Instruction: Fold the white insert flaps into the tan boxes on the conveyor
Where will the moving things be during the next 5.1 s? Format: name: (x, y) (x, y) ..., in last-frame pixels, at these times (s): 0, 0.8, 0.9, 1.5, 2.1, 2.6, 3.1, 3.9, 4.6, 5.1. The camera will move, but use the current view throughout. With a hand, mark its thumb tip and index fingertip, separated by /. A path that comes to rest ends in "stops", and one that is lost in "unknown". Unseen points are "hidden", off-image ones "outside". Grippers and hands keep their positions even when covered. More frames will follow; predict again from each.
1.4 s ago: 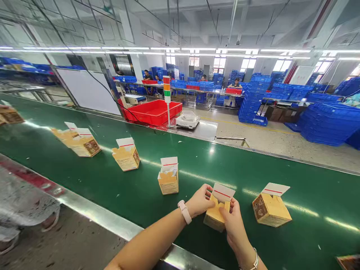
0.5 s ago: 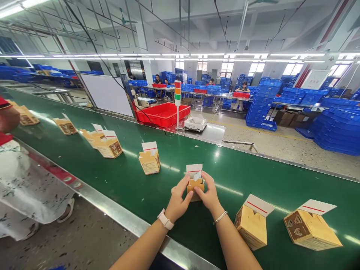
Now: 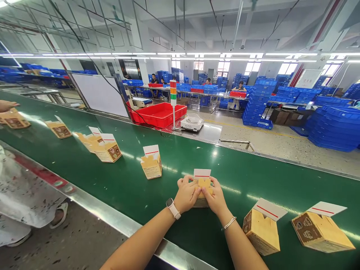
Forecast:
tan box with white flap: (202, 191) (210, 197) (210, 196) (217, 201) (214, 205) (215, 210) (223, 209) (219, 224) (215, 226) (220, 231)
left hand: (199, 187)/(204, 191) (211, 191)/(206, 184) (205, 188)/(200, 182) (175, 195)/(178, 190) (214, 229)/(221, 212) (213, 229)/(221, 205) (168, 181)/(163, 169) (220, 245)/(223, 225) (217, 244)/(223, 227) (224, 249)/(233, 235)
right hand: (201, 186)/(198, 187) (214, 189)/(214, 182) (218, 186)/(218, 182) (223, 199)/(223, 192) (217, 218)/(214, 211) (235, 218)/(231, 214) (218, 219)/(217, 212) (229, 240)/(221, 229) (224, 246)/(223, 234) (228, 253)/(233, 244)

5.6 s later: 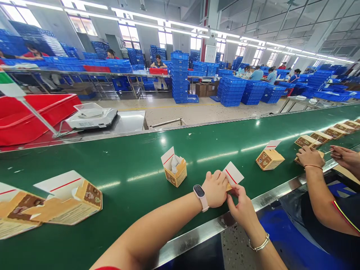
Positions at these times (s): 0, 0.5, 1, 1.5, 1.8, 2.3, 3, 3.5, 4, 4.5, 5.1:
tan box with white flap: (228, 186) (232, 187) (238, 175) stops
tan box with white flap: (176, 172) (176, 172) (194, 164) (201, 185) (207, 184) (217, 183) (229, 180) (236, 175) (253, 166) stops
tan box with white flap: (73, 202) (73, 202) (73, 202) (73, 202) (73, 202) (73, 202) (73, 202) (73, 202) (183, 170) (192, 169) (203, 167)
left hand: (226, 192)/(225, 185) (230, 194)/(231, 185) (202, 170)/(184, 155) (197, 195)/(198, 175) (207, 185)/(210, 182) (219, 177)/(214, 170) (181, 185)/(181, 182) (157, 187)/(155, 185) (185, 180)/(183, 164) (197, 163)/(194, 168) (206, 158)/(204, 156)
right hand: (228, 195)/(229, 187) (231, 196)/(233, 188) (221, 198)/(237, 192) (211, 198)/(218, 181) (211, 186)/(209, 186) (222, 177)/(227, 175) (234, 167)/(236, 169) (241, 159)/(241, 163) (209, 173)/(212, 161) (200, 161)/(204, 170) (211, 155)/(211, 156)

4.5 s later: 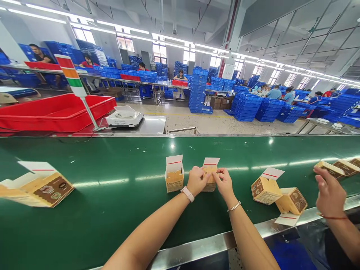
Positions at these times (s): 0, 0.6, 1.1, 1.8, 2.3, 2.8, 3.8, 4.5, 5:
tan box with white flap: (209, 178) (217, 178) (237, 170) (237, 170) (237, 170) (237, 170) (237, 170) hidden hidden
tan box with white flap: (174, 178) (174, 178) (196, 174) (207, 176) (211, 170) (211, 170) (211, 170) (211, 170) hidden
tan box with white flap: (44, 190) (44, 190) (44, 190) (44, 190) (44, 190) (127, 175) hidden (158, 172) (158, 172)
tan box with white flap: hidden hidden (6, 196) (6, 196) (6, 196) (6, 196) (6, 196) (67, 186) (93, 187)
left hand: (209, 173)/(206, 178) (218, 170)/(215, 167) (192, 181)/(192, 171) (207, 171)/(200, 165) (97, 176)/(77, 171) unknown
right hand: (213, 172)/(215, 182) (222, 167)/(222, 169) (197, 175)/(197, 169) (211, 164)/(211, 166) (179, 184)/(189, 172) (128, 181)/(128, 173) unknown

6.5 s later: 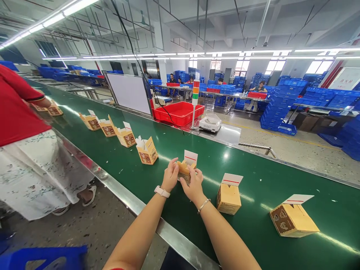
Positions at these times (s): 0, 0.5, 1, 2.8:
tan box with white flap: (185, 171) (192, 178) (198, 177) (198, 177)
tan box with white flap: (147, 152) (147, 152) (154, 155) (182, 189)
left hand: (178, 163)/(177, 159) (194, 171)/(188, 161) (166, 157)/(146, 152) (187, 175)/(184, 172)
right hand: (182, 179)/(185, 168) (197, 167)/(200, 169) (186, 187)/(196, 180) unknown

